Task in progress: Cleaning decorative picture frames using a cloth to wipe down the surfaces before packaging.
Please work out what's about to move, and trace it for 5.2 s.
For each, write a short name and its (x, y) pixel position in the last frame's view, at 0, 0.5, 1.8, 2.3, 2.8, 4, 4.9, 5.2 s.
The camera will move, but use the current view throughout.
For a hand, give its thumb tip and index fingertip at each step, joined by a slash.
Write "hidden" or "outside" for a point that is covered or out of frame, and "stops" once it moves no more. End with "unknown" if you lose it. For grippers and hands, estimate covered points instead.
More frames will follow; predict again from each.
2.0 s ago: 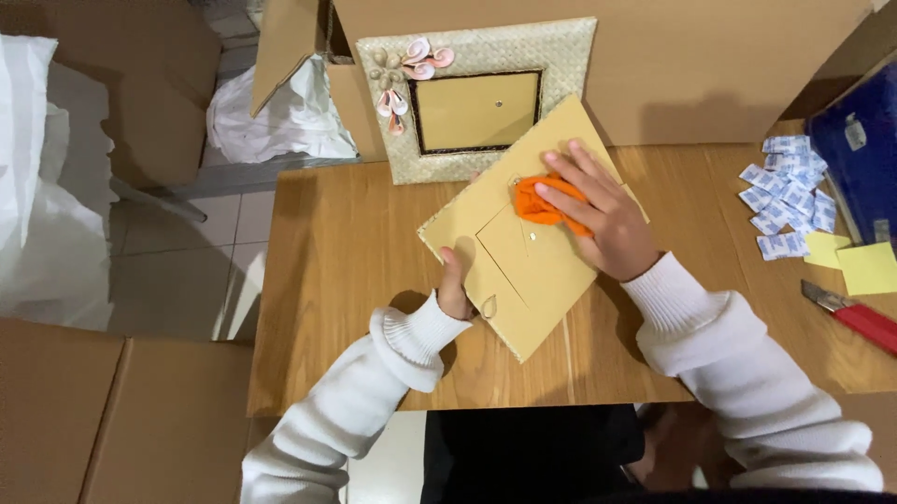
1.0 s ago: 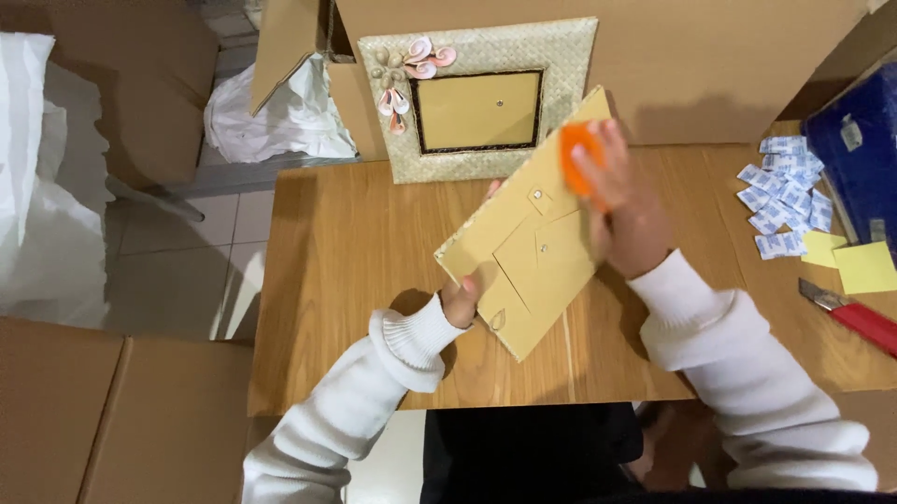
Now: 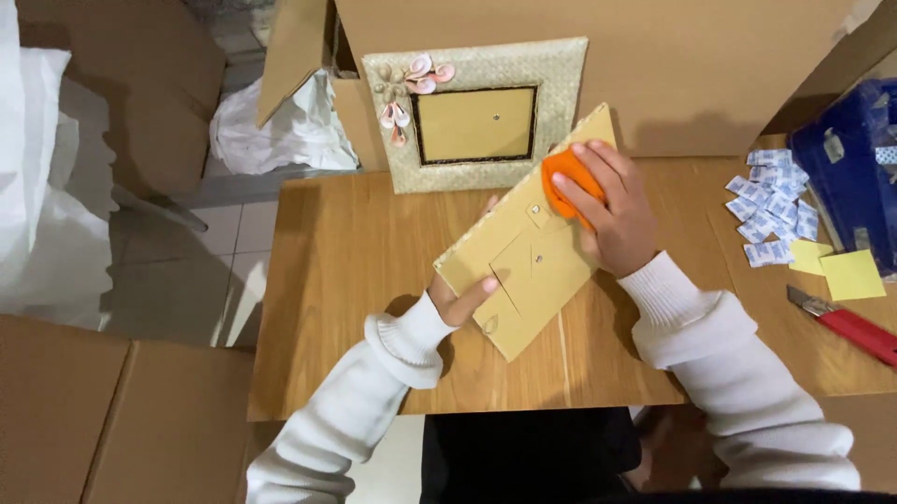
woven picture frame with shell flowers: (533, 238) (526, 233) (506, 221) (502, 222) (505, 218) (512, 213) (514, 214) (529, 207)
orange cloth: (568, 185) (619, 163) (598, 172) (580, 192) (534, 237) (630, 192) (557, 177) (510, 230)
left hand: (503, 281)/(498, 205) (496, 267)/(490, 215) (442, 217)/(437, 188) (442, 215)/(439, 185) (440, 214)/(438, 185) (443, 222)/(453, 189) (458, 257)/(477, 187) (470, 290)/(483, 187)
right hand: (579, 196)/(556, 172) (624, 160)/(612, 165) (615, 194)/(599, 174) (595, 212)/(582, 196) (536, 251)/(520, 239) (650, 199)/(632, 200) (572, 202)/(546, 174) (512, 272)/(479, 249)

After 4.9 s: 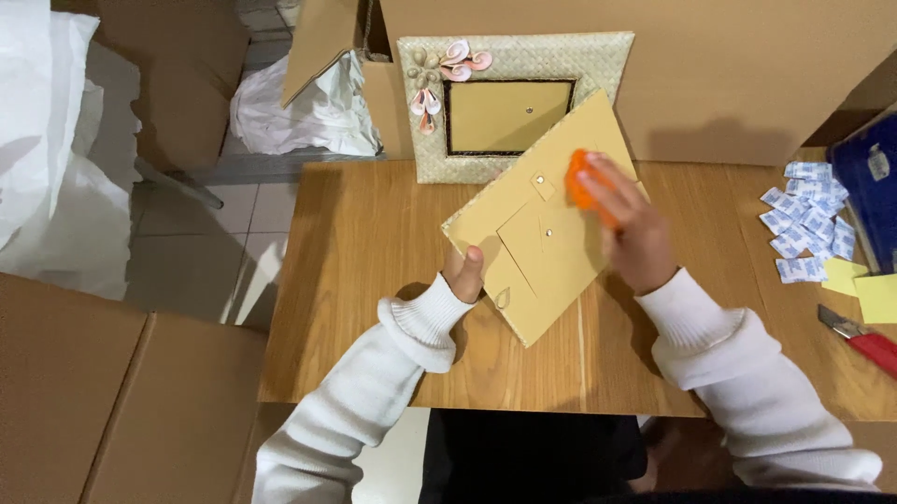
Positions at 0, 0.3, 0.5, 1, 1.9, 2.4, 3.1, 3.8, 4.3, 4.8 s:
woven picture frame with shell flowers: (541, 220) (558, 214) (559, 220) (577, 216) (529, 195) (520, 165) (523, 172) (526, 178) (546, 222) (542, 237)
orange cloth: (587, 183) (535, 235) (515, 271) (516, 281) (530, 239) (558, 248) (673, 167) (665, 215) (601, 207) (584, 220)
left hand: (480, 261)/(503, 188) (490, 296)/(509, 189) (490, 313)/(502, 188) (460, 261)/(499, 190) (390, 182)/(451, 162) (354, 180)/(413, 156) (363, 190)/(427, 164) (370, 189)/(435, 163) (404, 180)/(477, 162) (422, 177)/(473, 170)
right hand: (600, 210)/(577, 179) (534, 280)/(502, 253) (514, 313)/(486, 294) (518, 305)/(498, 277) (542, 270)/(511, 248) (565, 291)/(540, 265) (686, 198)/(671, 165) (672, 200)/(692, 207) (601, 211)/(618, 222) (592, 255)/(581, 224)

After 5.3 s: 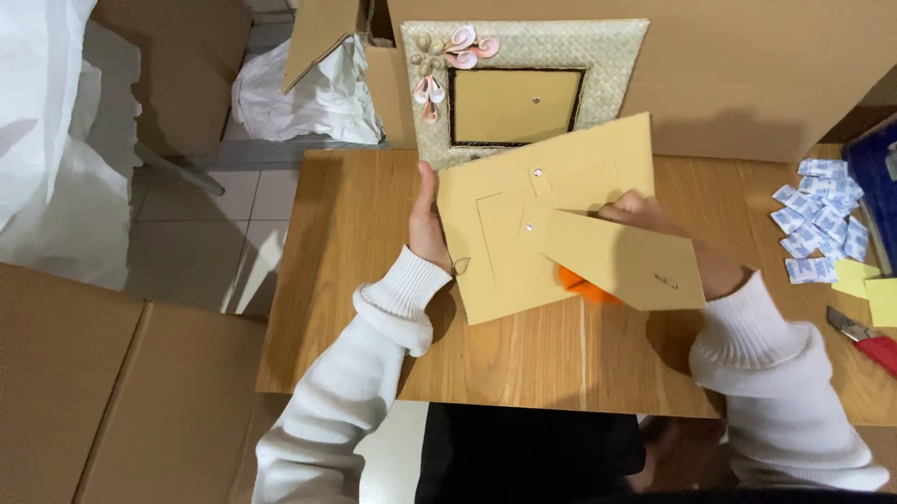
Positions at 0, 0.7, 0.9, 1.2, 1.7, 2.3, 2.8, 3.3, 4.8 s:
woven picture frame with shell flowers: (549, 218) (566, 222) (571, 226) (569, 222) (560, 209) (665, 198) (653, 175) (672, 244) (575, 273)
orange cloth: (586, 286) (655, 196) (669, 200) (697, 179) (651, 194) (842, 209) (733, 355) (597, 378) (674, 237)
left hand: (423, 153)/(486, 151) (428, 172)/(493, 156) (439, 178)/(498, 159) (450, 189)/(496, 166) (477, 201)/(506, 166) (491, 198)/(489, 155) (587, 335)/(575, 240) (528, 344)/(521, 260) outside
right hand: (616, 249)/(597, 219) (665, 178)/(668, 171) (633, 205)/(702, 112) (715, 156)/(719, 134) (639, 191)/(678, 142) (772, 188)/(829, 152) (676, 296)/(754, 272) (552, 356)/(538, 337) (670, 194)/(669, 185)

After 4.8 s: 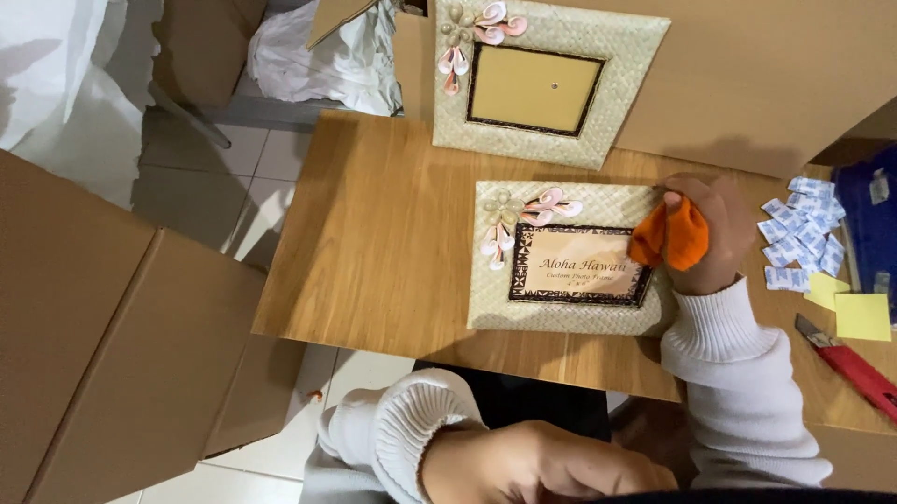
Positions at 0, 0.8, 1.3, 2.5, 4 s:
woven picture frame with shell flowers: (572, 260) (572, 260) (574, 260) (636, 271) (540, 129)
orange cloth: (670, 235) (670, 234) (671, 234) (685, 272) (620, 208)
left hand: outside outside outside (549, 315)/(528, 258) (453, 137)/(426, 82)
right hand: (673, 193)/(672, 185) (671, 192)/(669, 186) (673, 191)/(669, 186) (657, 243)/(666, 216) (574, 197)/(602, 183)

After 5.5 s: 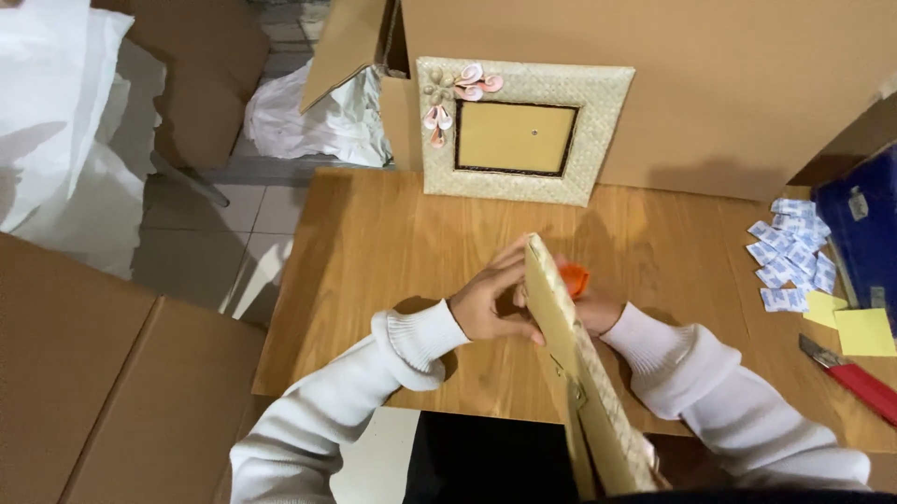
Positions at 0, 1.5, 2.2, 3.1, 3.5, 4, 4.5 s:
woven picture frame with shell flowers: (582, 378) (572, 226) (502, 176) (515, 153) (515, 147) stops
orange cloth: (572, 280) (600, 244) (595, 229) (599, 222) (595, 227) (589, 227) (586, 229)
left hand: (547, 347)/(551, 253) (513, 267)/(482, 232) (449, 203)/(408, 157) (427, 186)/(417, 165) (424, 181)/(412, 158) (423, 182)/(410, 156) (430, 181)/(431, 151)
right hand: (537, 315)/(524, 294) (584, 250)/(565, 238) (566, 235)/(590, 200) (583, 221)/(606, 182) (579, 231)/(605, 180) (577, 235)/(602, 177) (578, 240)/(592, 180)

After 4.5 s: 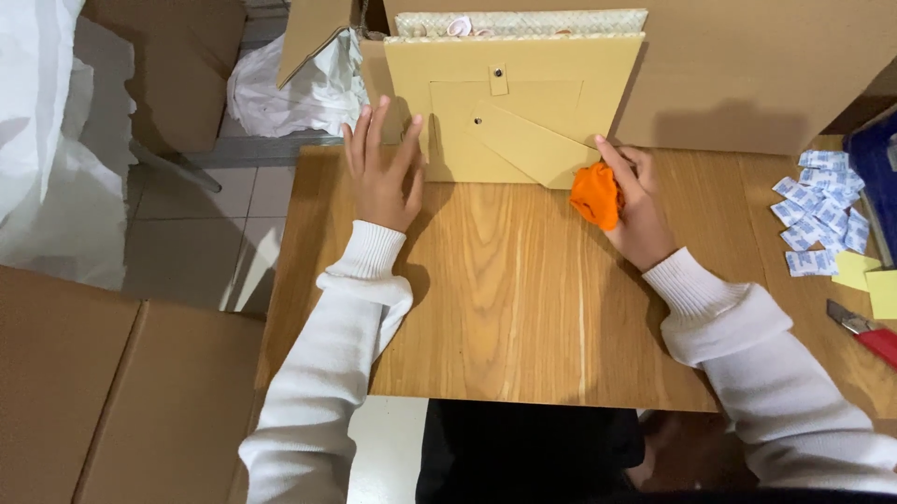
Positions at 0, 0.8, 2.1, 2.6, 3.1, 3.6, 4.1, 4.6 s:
orange cloth: (596, 195) (657, 174) (733, 210) stops
woven picture frame with shell flowers: hidden hidden outside outside outside outside outside (677, 240)
left hand: (423, 152)/(421, 118) (423, 156)/(420, 119) (420, 157)/(394, 117) (405, 155)/(384, 123) (386, 153)/(378, 134) (379, 149)/(378, 131) (379, 151)/(380, 134) (415, 221)/(456, 190)
right hand: (587, 207)/(601, 141) (647, 189)/(691, 129) outside outside outside outside outside (707, 411)/(704, 403)

